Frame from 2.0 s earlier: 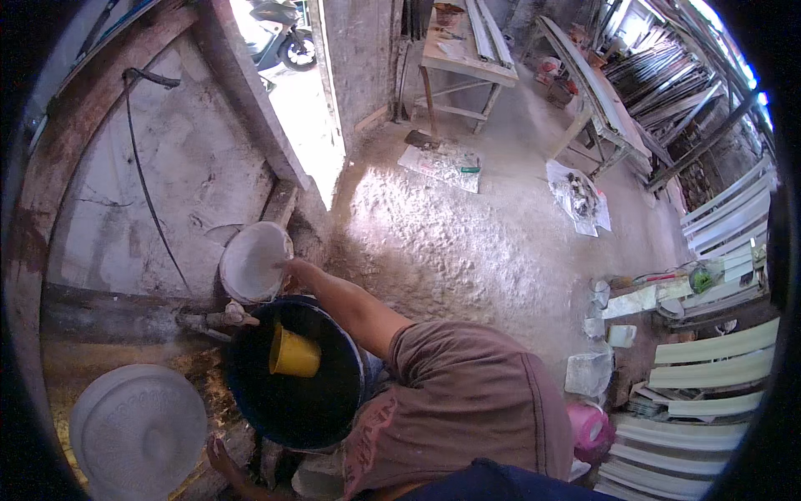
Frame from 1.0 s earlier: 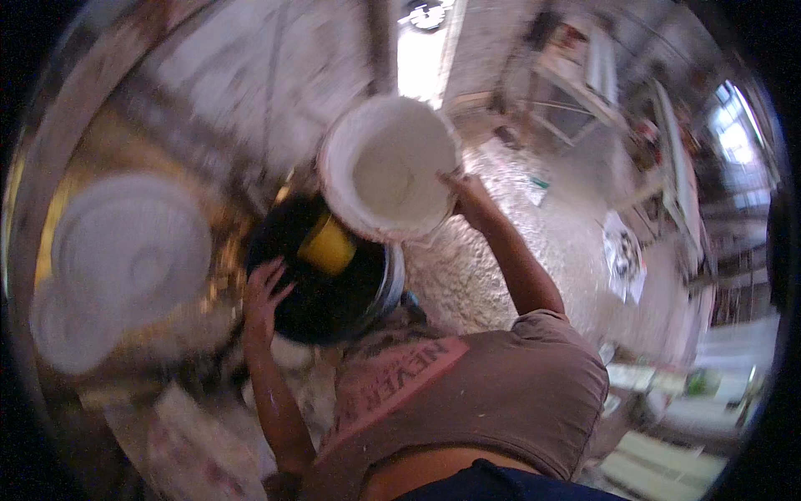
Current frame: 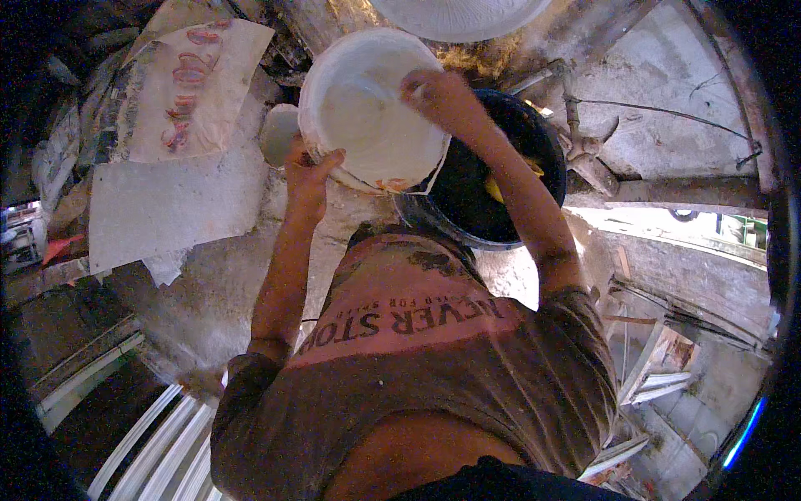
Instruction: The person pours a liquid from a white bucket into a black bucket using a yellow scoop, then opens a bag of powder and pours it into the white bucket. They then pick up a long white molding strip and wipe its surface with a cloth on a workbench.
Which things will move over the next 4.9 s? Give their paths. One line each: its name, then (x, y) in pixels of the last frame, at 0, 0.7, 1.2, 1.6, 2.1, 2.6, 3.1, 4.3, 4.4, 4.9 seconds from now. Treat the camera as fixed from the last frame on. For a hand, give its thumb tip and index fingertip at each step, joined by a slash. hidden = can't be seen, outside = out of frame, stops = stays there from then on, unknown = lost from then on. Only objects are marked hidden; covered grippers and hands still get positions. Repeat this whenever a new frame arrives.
white plastic bucket: (374, 113) (407, 142) (387, 156) (396, 156) (380, 153) (372, 150) (418, 154) (437, 161) (437, 157) (429, 155)
yellow plastic scoop: (501, 185) (501, 185) (501, 185) (501, 185) (501, 185) (467, 173) (497, 139) (501, 109) (491, 107) (518, 138)
left hand: (343, 156)/(328, 132) (375, 178)/(364, 152) (360, 189)/(349, 165) (361, 192)/(349, 171) (344, 187)/(334, 168) (330, 193)/(317, 171) (369, 186)/(362, 163) (402, 176)/(397, 159) (402, 173)/(395, 155) (383, 178)/(376, 158)
right hand: (411, 100)/(409, 87) (408, 129)/(409, 130) (398, 98)/(399, 87) (353, 152)/(361, 147) (522, 133)/(524, 124) (480, 158)/(486, 148) (493, 156)/(494, 169) (517, 161)/(533, 159) (515, 161)/(524, 152) (508, 174)/(514, 165)

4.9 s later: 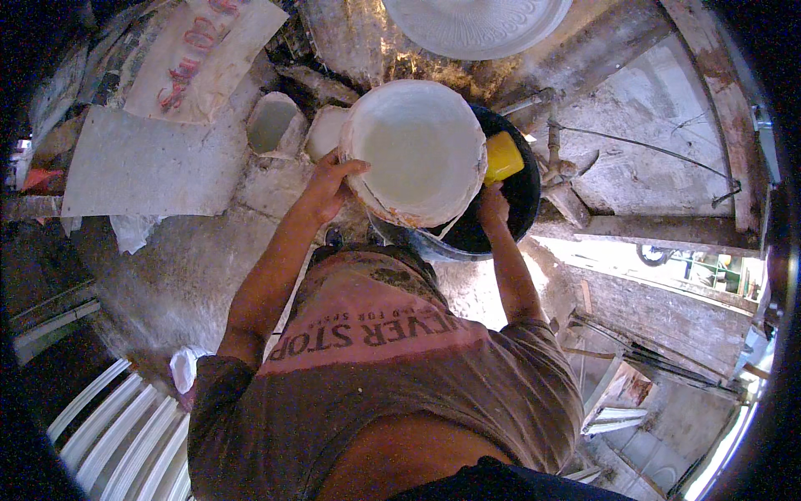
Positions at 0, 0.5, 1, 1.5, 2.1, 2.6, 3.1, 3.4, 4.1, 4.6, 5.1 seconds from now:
yellow plastic scoop: (502, 158) (513, 165) (598, 167) (565, 153) (565, 138) (516, 180) (568, 152) (538, 157) (540, 164) (514, 146) (499, 161)
left hand: (365, 167)/(362, 148) (364, 167)/(360, 148) (365, 162)/(363, 147) (379, 158)/(377, 145) (368, 161)/(367, 147) stops
right hand: (487, 192)/(494, 185) (488, 188)/(481, 192) (537, 186)/(528, 192) (511, 173)/(517, 174) (513, 168)/(528, 153) (485, 214)/(491, 215) (525, 174)/(524, 179) (507, 173)/(507, 168) (507, 177)/(510, 173) (489, 183)/(496, 168) (494, 174)/(493, 179)

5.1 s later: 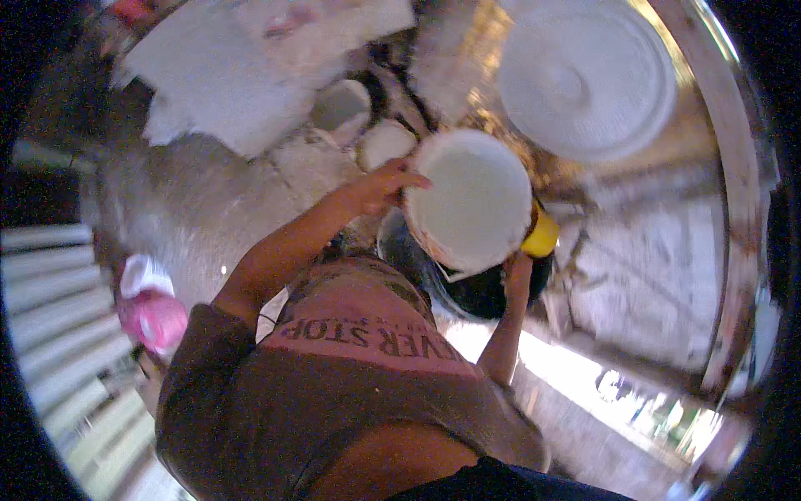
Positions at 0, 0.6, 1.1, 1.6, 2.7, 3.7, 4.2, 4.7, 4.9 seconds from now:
white plastic bucket: (468, 200) (452, 209) (452, 209) (443, 201) (111, 178) (120, 241) (124, 247) (117, 254) (117, 254)
left hand: (423, 184)/(426, 171) (435, 181)/(437, 168) (443, 179)/(448, 168) (455, 167)/(469, 171) (159, 328)/(163, 326) (174, 282)/(180, 279) (160, 264)/(165, 260) (156, 256)/(160, 252) (157, 258)/(162, 254)
right hand: (509, 251)/(505, 254) (526, 234)/(526, 236) (479, 250)/(497, 232) (480, 247)/(498, 260) (132, 153)/(144, 150) (124, 227)/(130, 227) (126, 227)/(129, 227) (145, 286)/(144, 284) (137, 284)/(138, 282)

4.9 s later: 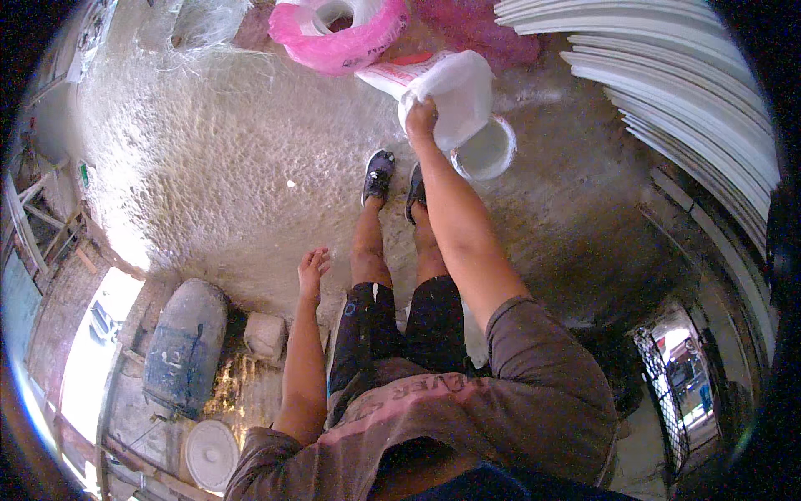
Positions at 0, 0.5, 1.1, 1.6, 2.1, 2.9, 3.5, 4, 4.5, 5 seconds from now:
white and red plaster powder bag: (438, 94) (433, 88) (433, 121) (515, 227) (477, 229) (479, 227) (489, 233) (496, 227) (500, 233) (507, 233)
left hand: (319, 250)/(324, 249) (305, 257)/(312, 255) (275, 190)/(290, 185) (399, 231)/(410, 231) (453, 274)/(463, 274) (489, 292)/(489, 293) (452, 241)/(442, 239) (468, 267)/(456, 254) (477, 271)/(467, 264) (491, 273)/(481, 270)
right hand: (411, 97)/(418, 95) (390, 88)/(411, 92) (486, 173)/(494, 150) (603, 316)/(625, 274) (526, 197)/(549, 177) (491, 257)/(496, 240) (525, 262)/(531, 236) (529, 230)/(535, 210) (533, 231)/(539, 211) (540, 227)/(543, 206)

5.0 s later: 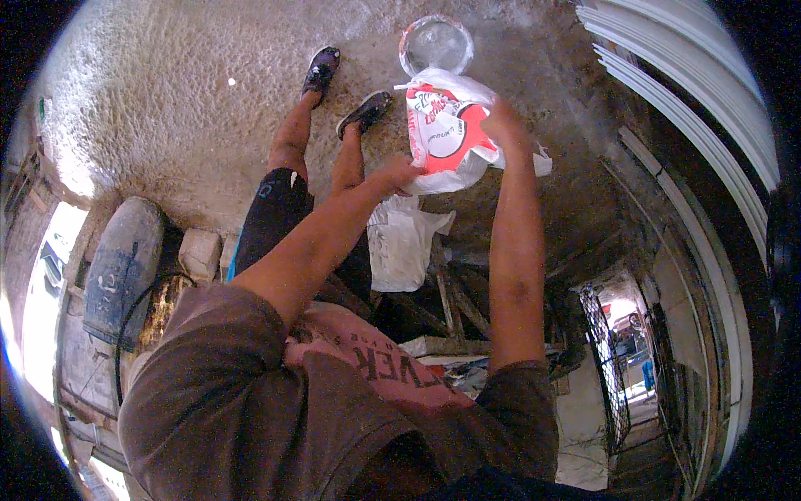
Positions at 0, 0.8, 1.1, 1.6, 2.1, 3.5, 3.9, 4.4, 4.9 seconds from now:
white and red plaster powder bag: (451, 129) (454, 126) (451, 126) (452, 128) (452, 129) (449, 137) (442, 141) (443, 149) (450, 184)
left hand: (429, 171)/(419, 169) (437, 172)/(434, 173) (439, 177)/(436, 176) (439, 178)/(434, 177) (439, 177)/(434, 175) (423, 190)/(418, 181) (409, 186)/(407, 179) (409, 204)/(412, 194) (405, 152)/(401, 150)
right hand: (487, 120)/(494, 101) (492, 110)/(502, 98) (493, 109)/(502, 97) (496, 116)/(509, 102) (495, 117)/(509, 100) (494, 134)/(509, 123) (482, 148)/(500, 136) (476, 162)/(499, 156) (469, 203)/(490, 195)

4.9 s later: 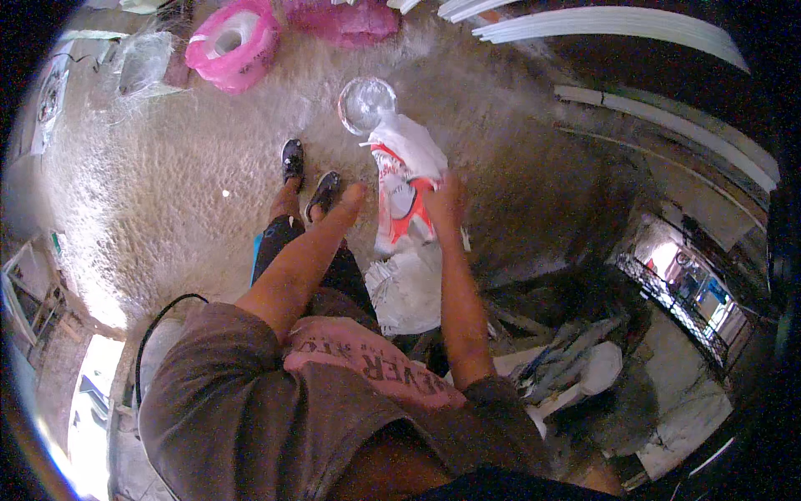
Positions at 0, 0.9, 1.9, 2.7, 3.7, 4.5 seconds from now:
white and red plaster powder bag: (407, 179) (441, 212) (393, 152) stops
left hand: (376, 186)/(374, 189) (383, 147)/(385, 144) (389, 150)/(397, 152) (387, 143)/(401, 147) (394, 182)/(405, 187) (395, 198)/(401, 197)
right hand: (428, 186)/(442, 172) (475, 247)/(489, 231) (418, 127)/(426, 119) (424, 129)/(434, 117) (419, 122)/(427, 113) (422, 121)/(431, 111)

